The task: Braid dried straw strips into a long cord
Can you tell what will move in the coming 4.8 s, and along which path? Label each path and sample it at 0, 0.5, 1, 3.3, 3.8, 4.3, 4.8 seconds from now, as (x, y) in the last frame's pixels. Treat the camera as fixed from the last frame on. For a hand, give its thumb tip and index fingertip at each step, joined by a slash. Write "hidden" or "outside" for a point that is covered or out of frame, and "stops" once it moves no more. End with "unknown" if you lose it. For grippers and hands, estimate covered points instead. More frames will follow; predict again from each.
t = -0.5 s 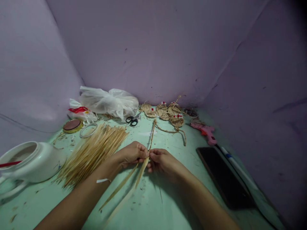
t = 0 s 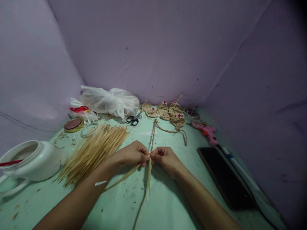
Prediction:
single dried straw strip: hidden hidden hidden (100, 140) (88, 121) (161, 170) (168, 192)
left hand: (150, 159)/(147, 165) (152, 170)/(152, 170) (151, 161)/(151, 164) unknown
right hand: (150, 157)/(152, 159) (151, 159)/(150, 158) (151, 162)/(152, 160) (107, 129)/(111, 129) (99, 105)/(102, 107) (140, 135)/(145, 136) (157, 160)/(154, 162)

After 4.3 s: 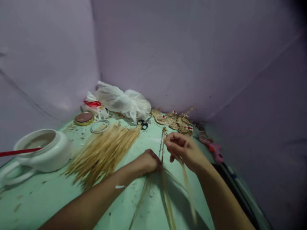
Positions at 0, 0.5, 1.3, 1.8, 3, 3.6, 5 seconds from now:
braided straw cord: hidden (165, 158) (164, 160) (167, 158) (167, 159) (168, 159) (169, 164)
single dried straw strip: (186, 182) (179, 205) (188, 210) hidden hidden hidden hidden
right hand: (165, 143)/(167, 144) (169, 169)/(165, 171) (167, 171)/(164, 174) (164, 168)/(170, 167) (166, 169)/(166, 169) (167, 170)/(167, 171) (175, 166)/(174, 167)

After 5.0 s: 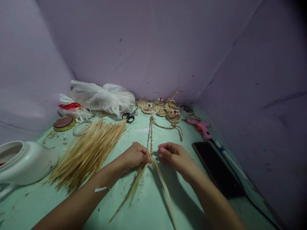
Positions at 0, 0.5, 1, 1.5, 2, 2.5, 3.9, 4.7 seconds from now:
left hand: (149, 161)/(149, 163) (149, 162)/(147, 168) (146, 167)/(143, 167) (144, 172)/(141, 172) (144, 174)/(142, 174) (149, 162)/(146, 166) (156, 161)/(153, 166) unknown
right hand: (157, 152)/(157, 153) (151, 157)/(154, 161) (151, 158)/(153, 161) (150, 157)/(152, 162) (149, 158)/(152, 162) (151, 157)/(152, 160) (152, 160)/(153, 162) (158, 169)/(155, 170)

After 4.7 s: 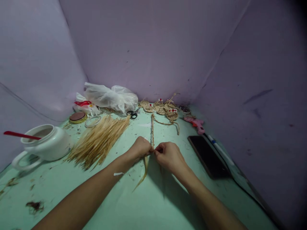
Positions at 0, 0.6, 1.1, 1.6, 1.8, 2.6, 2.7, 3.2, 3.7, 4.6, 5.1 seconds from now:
right hand: (157, 152)/(155, 154) (156, 141)/(156, 145) (150, 149)/(153, 153) (152, 149)/(151, 149) (151, 149)/(152, 149) (154, 150)/(154, 153) (155, 152)/(155, 155) (149, 159)/(149, 162) (152, 144)/(155, 153) (152, 146)/(151, 150) (152, 147)/(150, 151)

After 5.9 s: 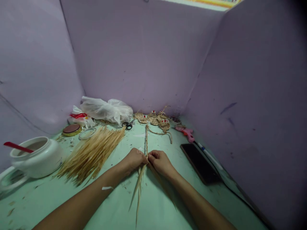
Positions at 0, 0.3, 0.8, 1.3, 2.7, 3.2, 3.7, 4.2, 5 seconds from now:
right hand: (148, 157)/(146, 161) (148, 157)/(146, 161) (147, 159)/(146, 160) (146, 160)/(147, 160) (149, 161)/(149, 164) (148, 163)/(149, 164) (146, 161)/(147, 162) (146, 163)/(147, 164) (146, 171)/(148, 174)

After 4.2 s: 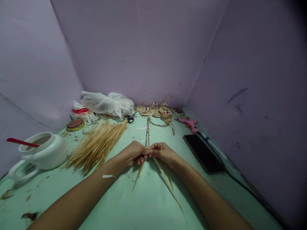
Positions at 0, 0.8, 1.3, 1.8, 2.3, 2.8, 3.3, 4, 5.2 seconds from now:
left hand: (151, 153)/(150, 157) (148, 156)/(149, 158) (146, 157)/(147, 159) (154, 169)/(153, 168) (149, 156)/(149, 159) (148, 158)/(147, 159) (149, 156)/(145, 158) (144, 159)/(142, 162) (147, 152)/(148, 154)
right hand: (148, 154)/(149, 154) (148, 161)/(151, 164) (149, 154)/(152, 156) (148, 154)/(150, 155) (147, 155)/(148, 155) (151, 160)/(152, 165) (157, 140)/(157, 146) (149, 156)/(153, 158) (148, 154)/(150, 155)

